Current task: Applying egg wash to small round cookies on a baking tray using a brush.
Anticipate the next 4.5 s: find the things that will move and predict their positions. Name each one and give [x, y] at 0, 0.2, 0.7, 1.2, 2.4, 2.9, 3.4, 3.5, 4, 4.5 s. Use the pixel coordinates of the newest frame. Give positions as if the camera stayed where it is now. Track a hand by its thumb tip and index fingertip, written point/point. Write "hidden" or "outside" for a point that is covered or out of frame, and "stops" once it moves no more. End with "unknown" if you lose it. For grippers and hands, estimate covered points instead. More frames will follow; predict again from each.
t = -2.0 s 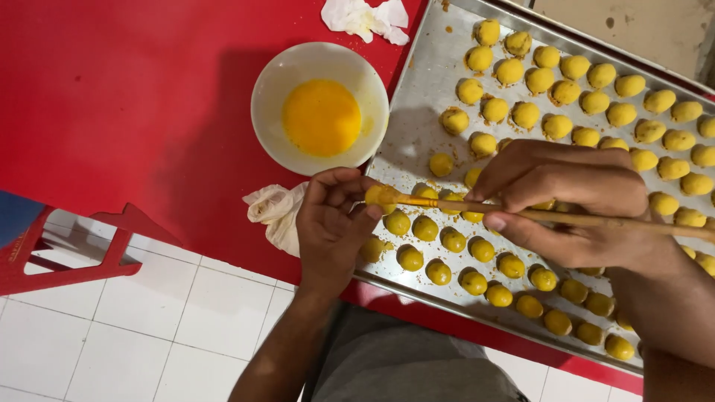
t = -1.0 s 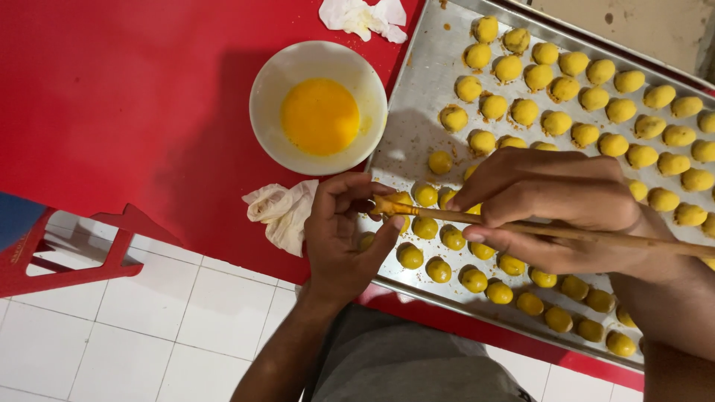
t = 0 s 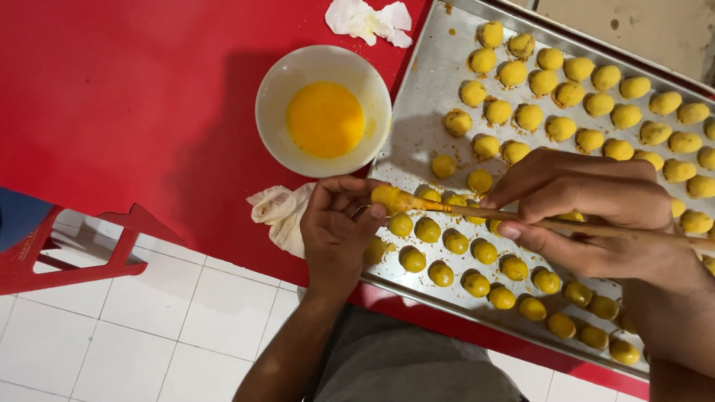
wooden-handled brush: [564, 226] [564, 224] [562, 233] [568, 224] [539, 170] [449, 136] [442, 136] [441, 136] [444, 133] [449, 121]
small round yellow cookie: [385, 199] [387, 198] [382, 191] [387, 194] [363, 200] [354, 198] stops
left hand: [383, 210]/[361, 191] [383, 209]/[367, 193] [382, 207]/[364, 186] [390, 212]/[375, 191] [368, 216]/[342, 191] [359, 213]/[339, 191] stops
right hand: [496, 234]/[507, 225] [501, 231]/[514, 223] [487, 238]/[496, 229] [494, 231]/[502, 224] [467, 177]/[476, 170] [393, 146]/[400, 145] [389, 148]/[400, 145] [391, 149]/[399, 143] [397, 145]/[404, 143] [401, 140]/[409, 136]

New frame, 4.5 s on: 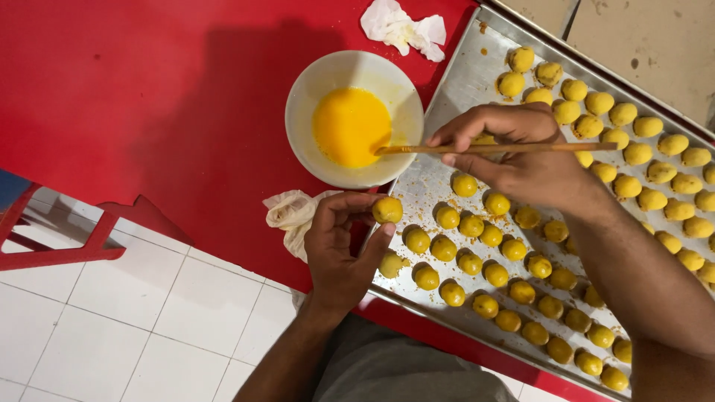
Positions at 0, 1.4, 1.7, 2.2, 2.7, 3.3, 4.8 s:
wooden-handled brush: [497, 148] [565, 217] [576, 224] [577, 237] [594, 231] [601, 228] [597, 240]
small round yellow cookie: [387, 210] [386, 203] [393, 205] [404, 210] [400, 203] [407, 208] [412, 210]
left hand: [390, 226]/[368, 202] [388, 220]/[359, 197] [397, 222]/[368, 197] [409, 227]/[384, 198] [403, 220]/[377, 195] [406, 231]/[385, 197] [420, 232]/[399, 198]
right hand: [442, 161]/[454, 159] [516, 225]/[534, 216] [512, 237]/[524, 225] [487, 248]/[500, 235] [522, 236]/[541, 229] [535, 229]/[559, 227] [511, 245]/[535, 239]

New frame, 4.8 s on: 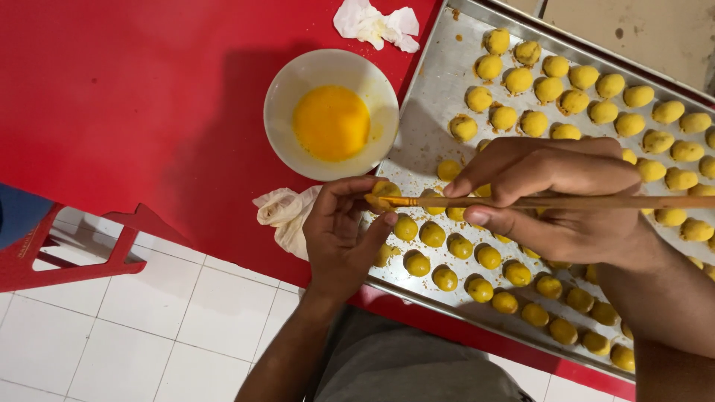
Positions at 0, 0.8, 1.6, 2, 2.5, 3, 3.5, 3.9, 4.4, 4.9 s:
wooden-handled brush: [542, 202] [560, 192] [547, 188] [557, 184] [544, 190] [546, 151] [467, 113] [457, 104] [453, 104] [449, 110]
small round yellow cookie: [384, 195] [387, 197] [382, 199] [382, 198] [386, 198] [370, 202] stops
left hand: [394, 216]/[371, 185] [393, 218]/[372, 187] [390, 219]/[366, 190] [389, 218]/[367, 188] [394, 218]/[372, 187] [374, 222]/[356, 193] stops
right hand: [463, 216]/[485, 208] [487, 210]/[508, 197] [486, 205]/[511, 193] [487, 204]/[505, 191] [476, 210]/[496, 196] [480, 170]/[499, 161] [410, 135]/[420, 126] [400, 130]/[411, 119] [406, 130]/[410, 124] [402, 138]/[407, 129]

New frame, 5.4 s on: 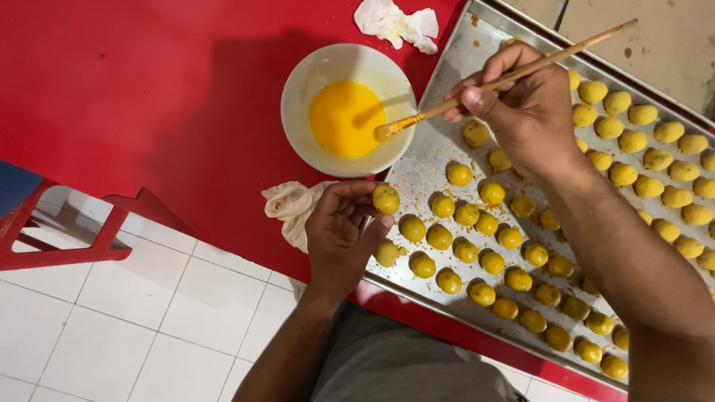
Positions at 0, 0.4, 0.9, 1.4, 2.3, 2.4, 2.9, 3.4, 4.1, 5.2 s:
wooden-handled brush: [506, 78] [533, 121] [571, 124] [562, 142] [578, 198] [576, 187] [587, 168] [589, 186] [587, 208] outside
small round yellow cookie: [385, 199] [380, 195] [392, 199] [391, 201] [385, 193] [386, 197] [389, 202] [392, 188] [390, 199] [509, 226]
left hand: [390, 218]/[372, 191] [387, 213]/[367, 184] [397, 218]/[382, 191] [397, 219]/[379, 193] [398, 217]/[377, 187] [399, 220]/[380, 190] [397, 223]/[390, 188] [388, 201]/[387, 179] [399, 212]/[392, 187] [562, 244]/[585, 217]
right hand: [462, 93]/[480, 86] [480, 145]/[496, 134] [491, 153]/[509, 142] [471, 175]/[494, 159] [499, 211]/[525, 197] [503, 200]/[530, 188] [523, 173]/[553, 166] [521, 195]/[553, 180] [516, 220]/[542, 210] outside

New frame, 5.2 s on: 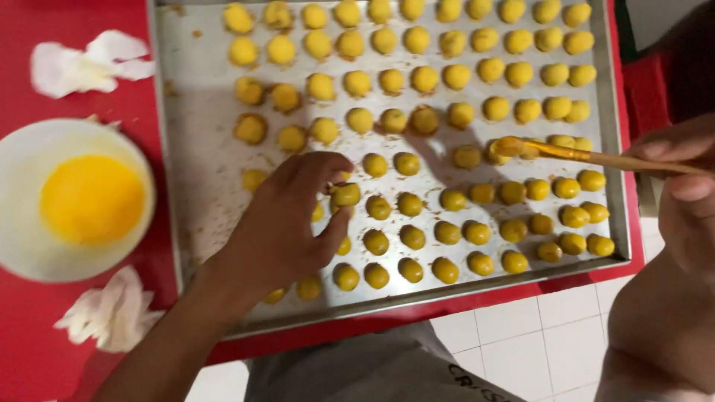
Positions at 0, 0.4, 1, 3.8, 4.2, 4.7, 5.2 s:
wooden-handled brush: [620, 162] [658, 184] [644, 181] hidden [609, 190] [655, 173] [702, 196]
small round yellow cookie: [345, 194] [440, 169] [423, 174] [420, 164] stops
left hand: [343, 212]/[350, 172] [439, 167]/[480, 137] [431, 164]/[445, 153] [87, 99]/[72, 104] [101, 64]/[107, 84] [157, 77]/[190, 77] [319, 128]/[362, 152]
right hand: [690, 179]/[661, 150] [706, 197]/[694, 176] [706, 194]/[665, 181] unknown

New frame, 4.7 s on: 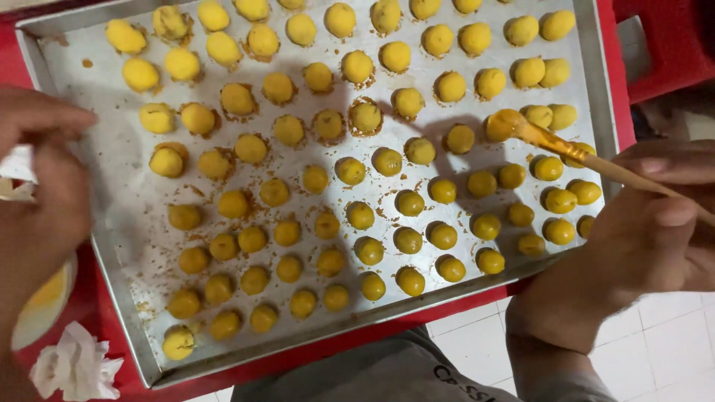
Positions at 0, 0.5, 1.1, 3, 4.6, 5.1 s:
wooden-handled brush: [626, 176] [677, 219] outside outside outside outside
left hand: [34, 135]/[80, 124] [164, 198]/[230, 214] [211, 267]/[272, 257] [333, 185]/[359, 190] [407, 151]/[421, 160] [409, 149]/[422, 155]
right hand: [681, 199]/[638, 177] [655, 194]/[697, 212] outside outside outside outside

